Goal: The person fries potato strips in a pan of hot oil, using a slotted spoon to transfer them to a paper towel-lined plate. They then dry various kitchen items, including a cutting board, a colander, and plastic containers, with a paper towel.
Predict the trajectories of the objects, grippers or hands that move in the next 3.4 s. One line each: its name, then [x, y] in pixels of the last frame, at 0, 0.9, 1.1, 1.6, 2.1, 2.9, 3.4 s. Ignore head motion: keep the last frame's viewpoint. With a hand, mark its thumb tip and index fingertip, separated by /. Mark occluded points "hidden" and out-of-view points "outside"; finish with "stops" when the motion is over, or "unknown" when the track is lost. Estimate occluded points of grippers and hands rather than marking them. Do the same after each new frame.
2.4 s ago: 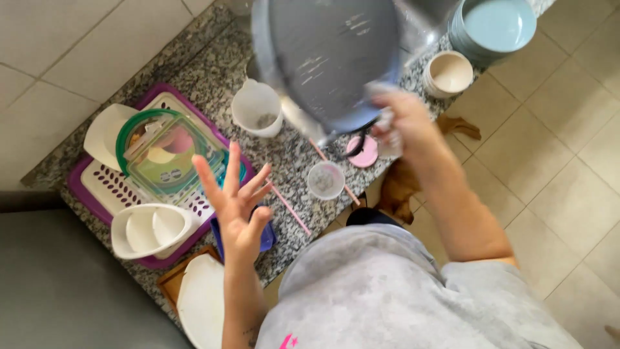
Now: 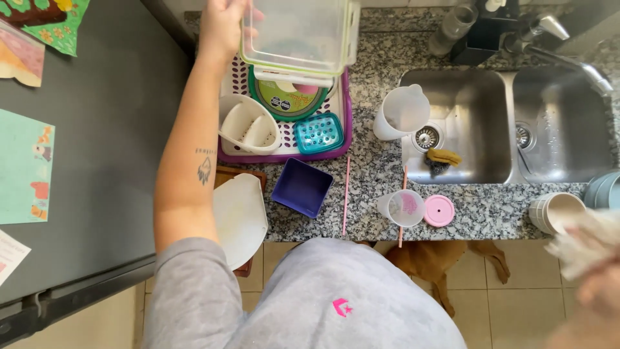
crumpled white paper towel: hidden [432, 123] [401, 122] [384, 126] [379, 121] [462, 130] [501, 190]
clear rectangular lid with green seal: [296, 31] [321, 71] [381, 89] [420, 127] [213, 225] [237, 216] [237, 216]
round green lid with label: [290, 85] [290, 85] [290, 85] [290, 85] [290, 85] [290, 85] [287, 73]
left hand: outside/[253, 7] [294, 119]/[272, 101] [359, 155]/[332, 136] [367, 204]/[368, 185] [206, 265]/[200, 261] [264, 93]/[255, 83] [263, 59]/[261, 57]

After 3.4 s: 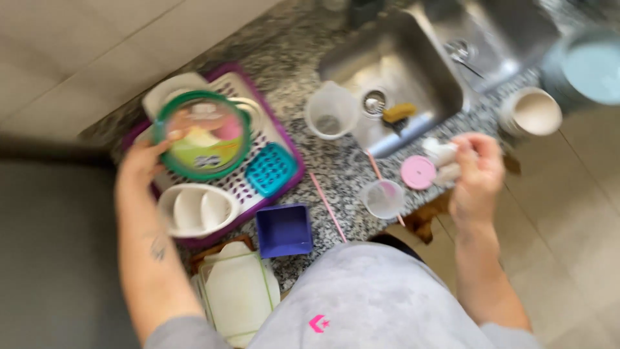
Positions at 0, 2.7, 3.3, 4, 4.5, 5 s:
crumpled white paper towel: [442, 159] hidden hidden hidden [316, 227] [340, 208]
round green lid with label: [201, 136] hidden outside stops
oval steel dish: [250, 116] [181, 114] [286, 127] [337, 156] [227, 317] [229, 314]
left hand: [170, 140]/[168, 138] [143, 136]/[139, 135] [259, 201]/[266, 200] [274, 239]/[273, 231] outside [209, 348]/outside

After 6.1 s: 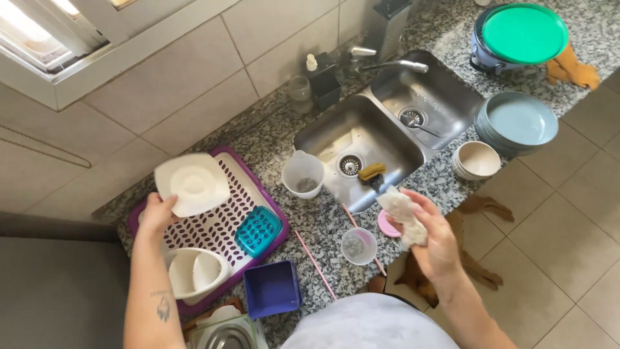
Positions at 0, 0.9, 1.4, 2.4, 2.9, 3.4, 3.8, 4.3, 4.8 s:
crumpled white paper towel: [403, 215] [363, 267] [376, 155] [352, 180] [354, 179] [458, 176] [348, 177] [339, 219] [320, 219]
white square plastic plate: [193, 184] [323, 218] [308, 202] outside outside stops
small teal plastic lid: [259, 231] [259, 231] [259, 231] [259, 231] [259, 231] [257, 233] [281, 207] [276, 198] [331, 223]
left hand: [177, 195]/[168, 196] [259, 238]/[271, 200] [269, 226]/[292, 193] outside [245, 338]/[222, 334] [258, 251]/[261, 224] [271, 232]/[253, 199] [248, 219]/[235, 197] [275, 237]/[309, 186]
right hand: [415, 208]/[408, 195] [342, 247]/[322, 243] [393, 160]/[390, 148] [354, 175]/[345, 175] [363, 176]/[362, 169] [472, 178]/[475, 168] [364, 184]/[363, 172] [355, 209]/[342, 201] [336, 237]/[315, 230]

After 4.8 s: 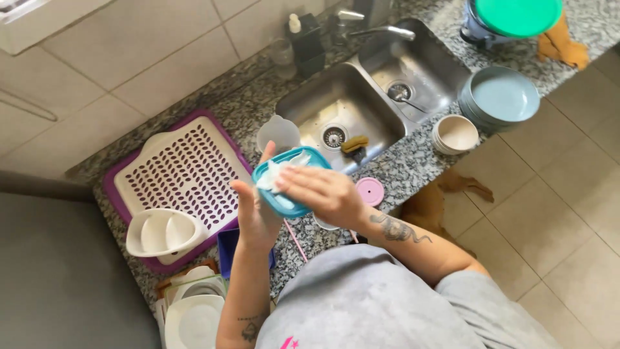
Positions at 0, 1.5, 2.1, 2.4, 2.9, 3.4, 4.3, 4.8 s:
crumpled white paper towel: [279, 174] [281, 179] [289, 155] [278, 209] [294, 161] [332, 146] [284, 203] [283, 228]
small teal plastic lid: [293, 181] [303, 172] [281, 183] [279, 174] [272, 179] [258, 183] [254, 222] [234, 256]
left hand: [233, 190]/[274, 146] [253, 193]/[276, 151] [236, 196]/[254, 150] [231, 197]/[249, 152] [227, 198]/[251, 158] [208, 194]/[219, 163] [239, 254]/[233, 249] [222, 263]/[197, 257]
right hand: [294, 193]/[274, 186] [276, 210]/[277, 199] [296, 161]/[290, 162] [287, 216]/[278, 219] [301, 168]/[292, 168] [336, 152]/[336, 149] [291, 199]/[297, 204] [261, 258]/[272, 252]

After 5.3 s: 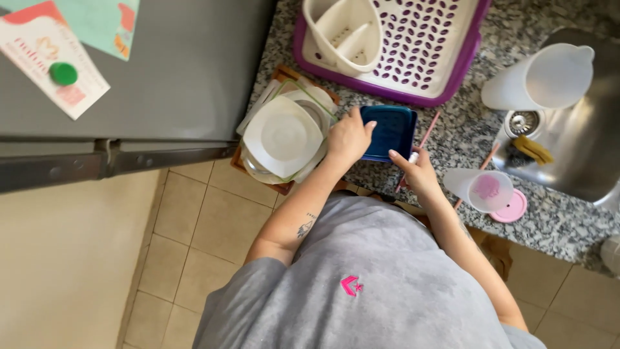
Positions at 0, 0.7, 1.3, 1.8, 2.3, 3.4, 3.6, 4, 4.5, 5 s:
crumpled white paper towel: [414, 157] [380, 143] hidden hidden hidden hidden hidden hidden hidden hidden
clear rectangular lid with green seal: [288, 129] [288, 129] [288, 129] [288, 129] [288, 129] [288, 129] [288, 129] [288, 129] [288, 129] [298, 120]
oval steel dish: [308, 107] [308, 107] [308, 107] [308, 107] [308, 107] [279, 126] [318, 135] [362, 129] [363, 149] [364, 147]
white square plastic plate: [283, 137] [288, 131] [409, 124] [438, 132] [419, 139] [385, 128] [370, 139] [376, 147] [369, 144] [369, 143]
small teal plastic lid: [387, 131] [382, 126] [357, 130] [390, 131] [397, 131] [406, 138] [389, 150] [379, 172] [378, 156] [379, 150]
dark blue square container: [387, 135] [377, 130] [355, 134] [388, 133] [396, 136] [405, 145] [388, 157] [379, 179] [380, 162] [380, 157]
white oval cutting board: [320, 98] [320, 98] [320, 98] [320, 98] [320, 98] [320, 98] [320, 98] [320, 98] [288, 134] [304, 124]
left hand: [374, 125]/[355, 111] [269, 152]/[250, 147] [349, 129]/[346, 115] [373, 153]/[351, 130] [369, 155]/[363, 113] [274, 131]/[261, 118] [304, 140]/[291, 124] [332, 136]/[334, 130] [261, 165]/[238, 156] [278, 150]/[259, 152]
right hand: [387, 152]/[408, 151] [365, 141]/[376, 133] [438, 139]/[437, 135] [454, 149]/[465, 127] [437, 151]/[442, 132] [420, 142]/[416, 149] [416, 157]/[414, 156] [411, 155]/[400, 166] [382, 160]/[372, 168] [379, 160]/[368, 164]

